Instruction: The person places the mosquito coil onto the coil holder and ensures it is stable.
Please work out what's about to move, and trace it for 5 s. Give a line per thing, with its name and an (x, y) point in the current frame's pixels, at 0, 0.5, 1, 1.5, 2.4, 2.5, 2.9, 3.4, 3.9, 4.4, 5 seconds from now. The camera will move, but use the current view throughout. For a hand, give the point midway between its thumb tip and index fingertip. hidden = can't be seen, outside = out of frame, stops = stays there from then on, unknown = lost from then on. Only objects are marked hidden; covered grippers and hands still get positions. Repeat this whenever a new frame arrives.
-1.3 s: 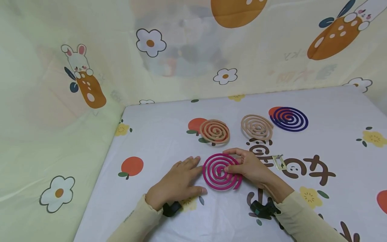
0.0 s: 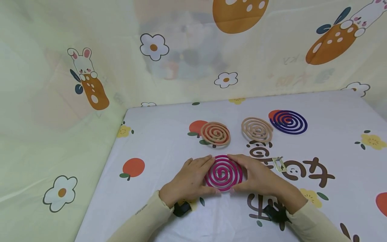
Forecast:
magenta mosquito coil: (223, 173) (223, 174) (220, 172) (212, 168) (199, 161) (198, 160) (196, 159) stops
right hand: (233, 169) (236, 174) (233, 172) (224, 168) (212, 161) (212, 160) (209, 159) (209, 159) (209, 159) (214, 160) (245, 151)

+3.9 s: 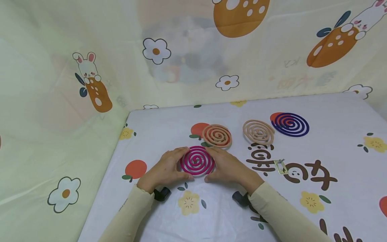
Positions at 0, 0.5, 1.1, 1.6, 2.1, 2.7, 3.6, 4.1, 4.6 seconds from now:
small metal coil holder: (281, 167) (281, 167) (281, 167) (281, 167) (281, 167) (281, 167) (279, 172) stops
right hand: (211, 161) (215, 162) (246, 153) (291, 127) (299, 118) (300, 120) (301, 122) stops

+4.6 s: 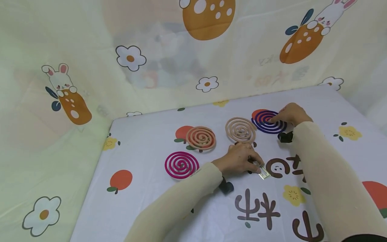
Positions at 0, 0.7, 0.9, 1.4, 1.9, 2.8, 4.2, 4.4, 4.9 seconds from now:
dark purple mosquito coil: (270, 122) (269, 121) (269, 122) (269, 122) (271, 124) (273, 128) (275, 134) (275, 135) (276, 142)
small metal coil holder: (262, 171) (261, 173) (261, 173) (260, 173) (258, 173) (252, 175) (253, 175) (251, 172) (246, 168)
left hand: (266, 167) (267, 167) (267, 167) (267, 169) (265, 167) (261, 170) (256, 173) (253, 170) (248, 167)
right hand: (281, 119) (282, 116) (280, 117) (282, 117) (283, 117) (286, 121) (288, 126) (288, 127) (289, 132)

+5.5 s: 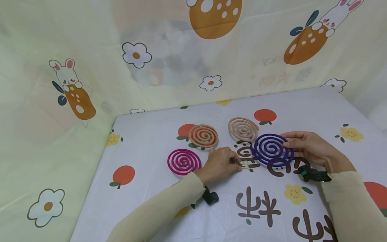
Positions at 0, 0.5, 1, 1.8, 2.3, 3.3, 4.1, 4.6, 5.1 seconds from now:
dark purple mosquito coil: (272, 150) (265, 153) (261, 155) (252, 159) (248, 160) (239, 163) stops
left hand: (246, 165) (244, 165) (242, 165) (237, 172) stops
right hand: (285, 140) (279, 142) (274, 144) (264, 147) (259, 148) (249, 150) (246, 150) stops

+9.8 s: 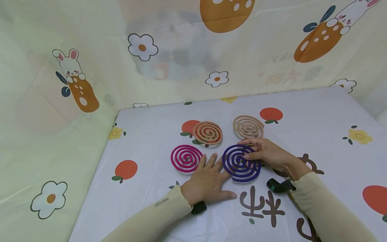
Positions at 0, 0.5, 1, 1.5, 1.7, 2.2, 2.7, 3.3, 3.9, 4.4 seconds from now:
right hand: (245, 150) (244, 150) (244, 150) (244, 149) (243, 149) (244, 150) (244, 149) (248, 150) (256, 160) (256, 160)

